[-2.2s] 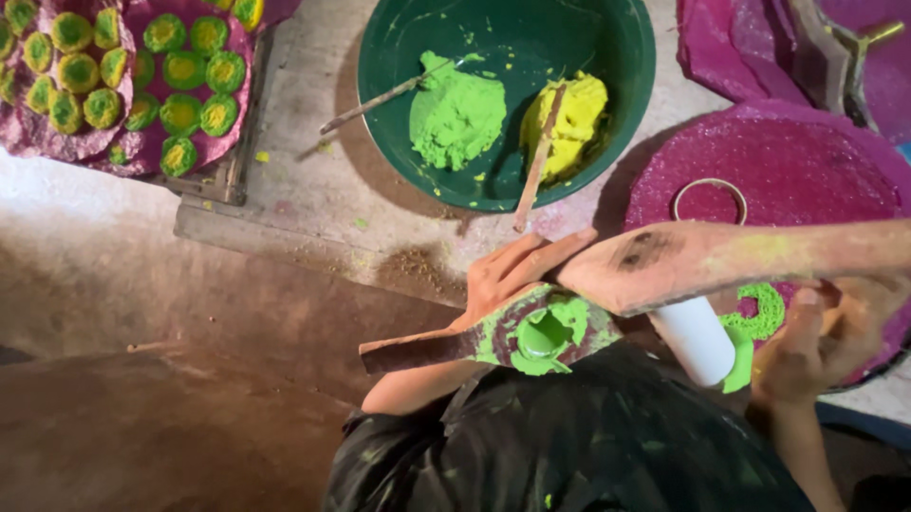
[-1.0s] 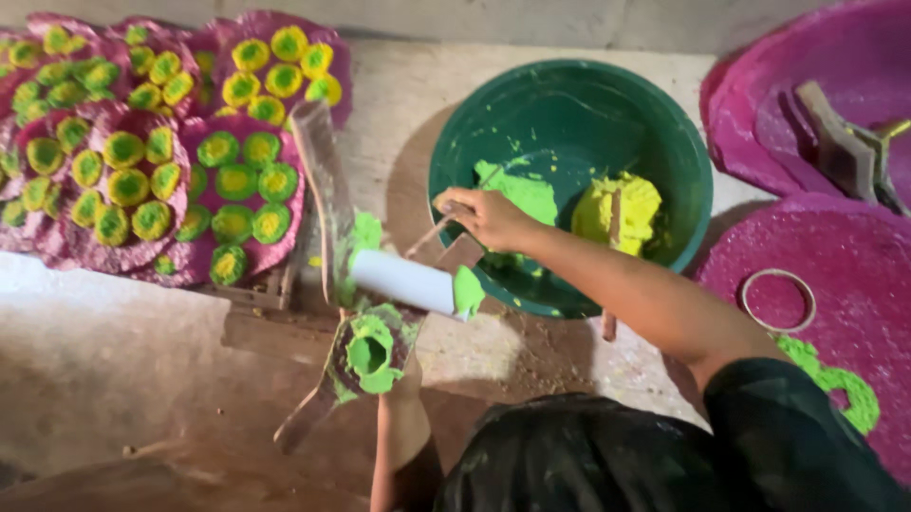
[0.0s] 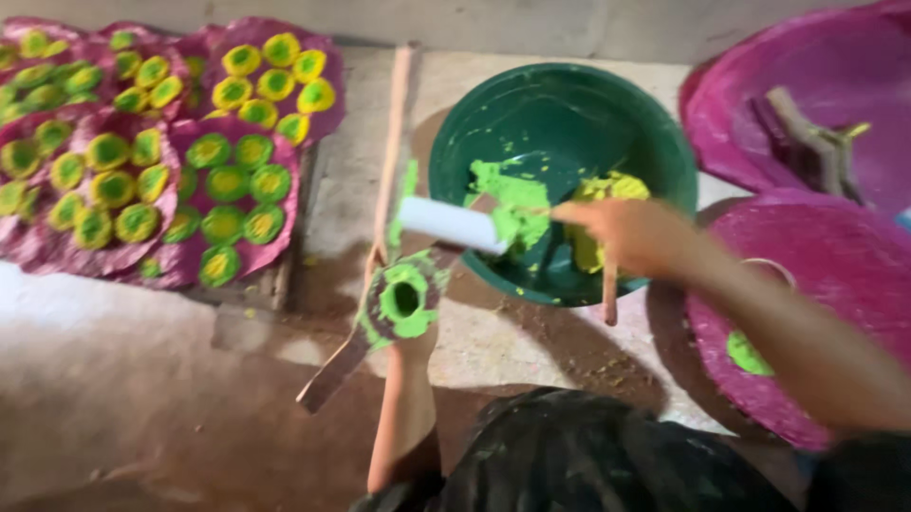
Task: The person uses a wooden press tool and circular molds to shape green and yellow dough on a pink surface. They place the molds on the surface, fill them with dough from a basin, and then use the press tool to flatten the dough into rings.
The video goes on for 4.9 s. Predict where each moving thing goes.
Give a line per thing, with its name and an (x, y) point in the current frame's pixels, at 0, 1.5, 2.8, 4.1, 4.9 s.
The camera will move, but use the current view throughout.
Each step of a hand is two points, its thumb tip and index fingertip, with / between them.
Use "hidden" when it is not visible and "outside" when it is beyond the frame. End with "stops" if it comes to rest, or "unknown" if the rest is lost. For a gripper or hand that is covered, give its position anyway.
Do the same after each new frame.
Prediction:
wooden dough press with white plunger: (403, 263) (501, 266) (512, 267) (553, 232) (514, 219)
dark wooden stick for green dough: (548, 213) (666, 314) (597, 316) (648, 337) (555, 261)
left hand: (434, 271)/(389, 243) (514, 268)/(464, 215) (496, 261)/(476, 260) (567, 291)/(565, 256) (537, 282)/(531, 232)
right hand: (604, 242)/(550, 210) (671, 338)/(641, 287) (632, 367)/(590, 300) (698, 362)/(668, 340) (597, 276)/(595, 232)

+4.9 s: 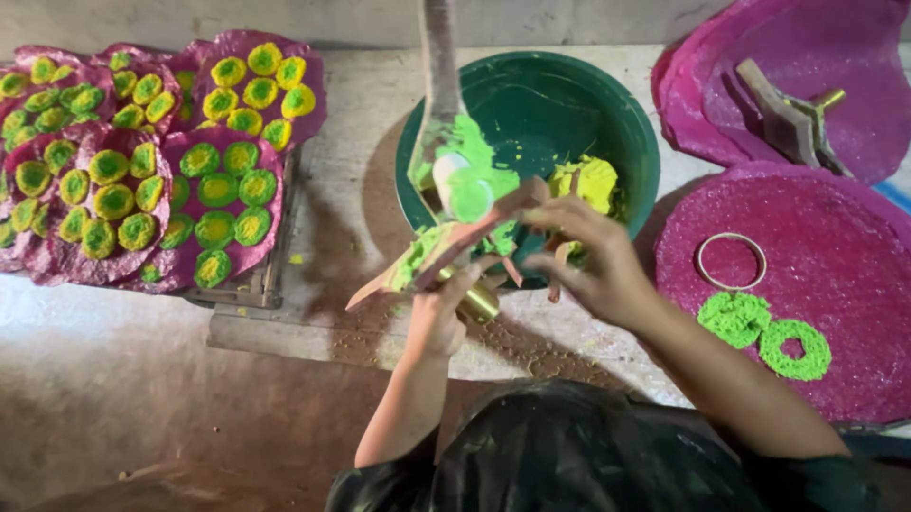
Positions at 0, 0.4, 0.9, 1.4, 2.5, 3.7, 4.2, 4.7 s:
wooden dough press with white plunger: (453, 213) (462, 220) (443, 216) (419, 223) (343, 223) (471, 240) (464, 283) (428, 274)
extruded green dough patch: (735, 317) (735, 317) (735, 317) (735, 317) (708, 334) (808, 348) (778, 289) (741, 329)
left hand: (475, 270)/(473, 225) (477, 274)/(475, 231) (464, 265)/(461, 219) (446, 270)/(434, 233) (376, 266)/(369, 249) (501, 289)/(492, 266) (505, 329)/(483, 297) (468, 319)/(446, 279)
right hand: (531, 262)/(527, 221) (567, 237)/(550, 235) (598, 248)/(576, 242) (664, 285)/(656, 270) (716, 334)/(731, 318) (811, 374)/(814, 343) (759, 295)/(764, 274) (735, 333)/(725, 314)

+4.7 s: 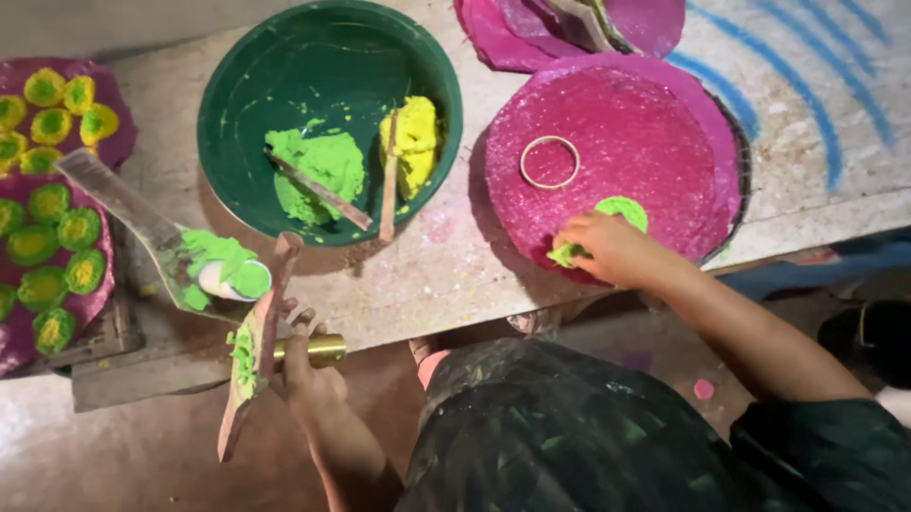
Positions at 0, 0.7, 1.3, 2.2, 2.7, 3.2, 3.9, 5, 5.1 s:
wooden dough press with white plunger: (239, 302) (123, 289) (145, 234) (187, 184) (191, 196) (188, 181) (201, 186) (190, 170) (184, 168)
dark wooden stick for green dough: (319, 191) (331, 156) (344, 117) (339, 146) (339, 146) (339, 146) (339, 146) (264, 189) (259, 209)
green dough lump: (316, 174) (270, 179) (279, 204) (302, 212) (249, 224) (246, 230) (111, 194) outside outside
left hand: (300, 332)/(267, 298) (183, 318)/(166, 299) (186, 265)/(182, 248) (217, 189)/(178, 166) (220, 199)/(183, 175) (220, 196)/(178, 172) (234, 200)/(201, 177) (220, 187)/(191, 166) (214, 183)/(190, 165)
right hand: (569, 258)/(558, 243) (280, 197)/(259, 162) (406, 138)/(392, 115) (378, 159)/(373, 181) (336, 157)/(344, 152) (325, 204)/(332, 197) (277, 214)/(277, 180) (370, 203)/(352, 178) (354, 217)/(335, 193)

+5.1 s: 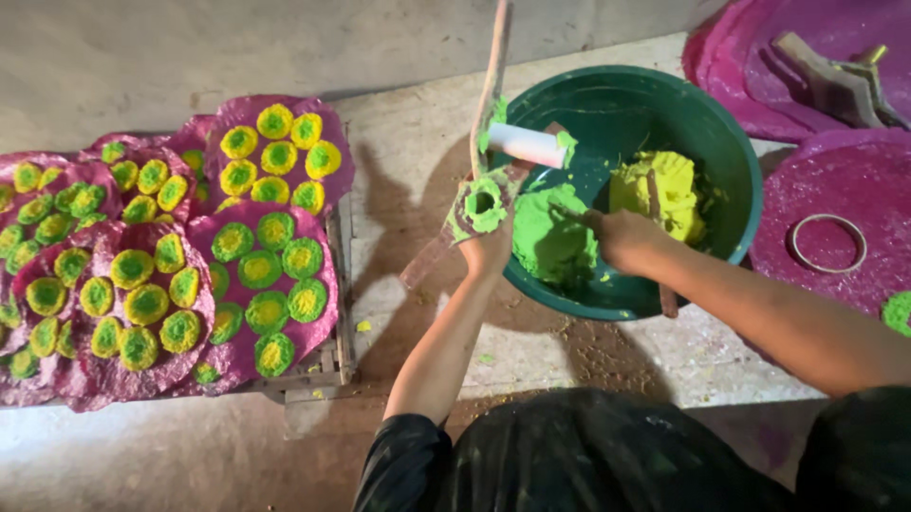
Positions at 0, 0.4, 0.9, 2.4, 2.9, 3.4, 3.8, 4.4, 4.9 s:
wooden dough press with white plunger: (484, 174) (477, 156) (485, 197) (461, 129) (472, 143) (494, 188) (504, 193) (491, 209) (495, 197)
dark wooden stick for green dough: (581, 218) (570, 255) (643, 225) (585, 215) (607, 213) (720, 193) (684, 204) (689, 221) (686, 209)
left hand: (509, 191)/(491, 171) (496, 179)/(484, 160) (506, 232)/(500, 180) (488, 165)/(431, 100) (511, 172)/(451, 113) (513, 227)/(492, 186) (525, 225)/(524, 183) (505, 232)/(490, 188) (515, 219)/(504, 182)
right hand: (609, 240)/(581, 216) (602, 269)/(573, 251) (675, 209)/(648, 207) (605, 246)/(594, 209) (627, 232)/(610, 206) (593, 222)/(563, 201) (551, 239)/(550, 224) (557, 246)/(550, 240) (558, 242)/(559, 232)

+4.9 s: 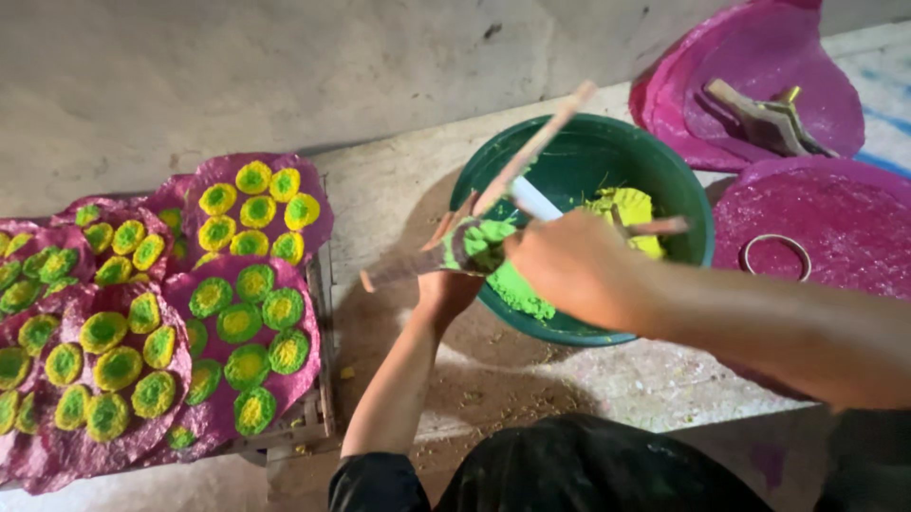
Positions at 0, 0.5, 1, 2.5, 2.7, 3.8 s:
wooden dough press with white plunger: (480, 225) (448, 186) (455, 169) (631, 369) (695, 344) outside
dark wooden stick for green dough: (648, 228) (517, 223) (531, 235) (497, 276) stops
round pink sheet: (823, 242) (823, 242) (823, 242) (823, 242) (823, 242) (811, 267)
left hand: (500, 244)/(487, 211) (469, 215)/(433, 170) (479, 202)/(415, 148) (646, 418)/(666, 389) (692, 386)/(705, 349) (880, 196)/(876, 191)
right hand: (540, 262)/(540, 254) (538, 254)/(518, 225) (546, 259)/(537, 227) (671, 395)/(652, 331) (818, 391)/(755, 296) outside

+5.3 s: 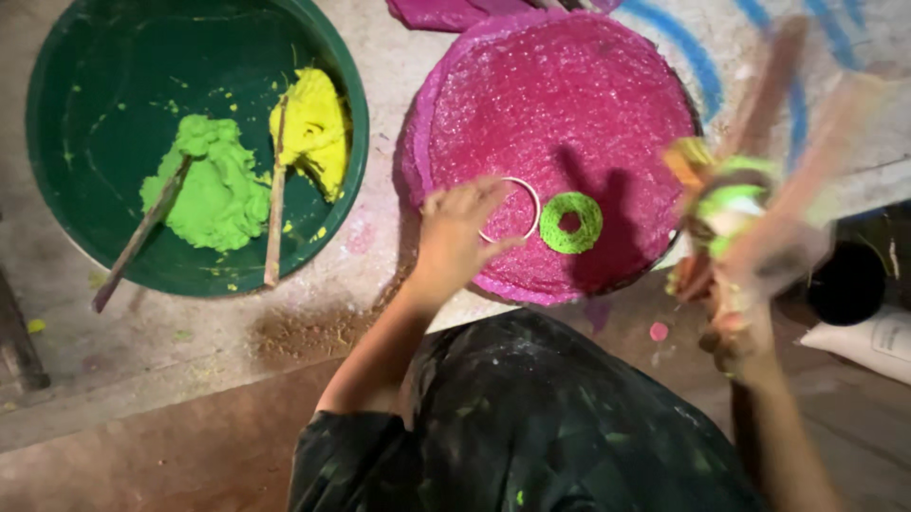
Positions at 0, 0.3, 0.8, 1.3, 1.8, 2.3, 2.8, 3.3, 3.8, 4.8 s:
wooden dough press with white plunger: (747, 213) (596, 242) (535, 197) (554, 184) (534, 192) (735, 161) (748, 221) (764, 220) (769, 215) (766, 208)
left hand: (518, 243)/(505, 188) (378, 136)/(460, 69) (391, 125)/(416, 127) (440, 112)/(457, 117) (410, 119)/(434, 121) (533, 231)/(529, 194) (532, 228)/(535, 219) (502, 254)/(528, 222) (506, 258)/(536, 223) (507, 250)/(529, 212)
right hand: (717, 305)/(694, 269) (645, 259)/(623, 292) (593, 211)/(604, 271) (605, 203)/(622, 237) (589, 214)/(605, 259) (814, 225)/(709, 212) (797, 312)/(697, 252) (808, 307)/(706, 253) (813, 302)/(713, 252) (801, 294)/(709, 250)

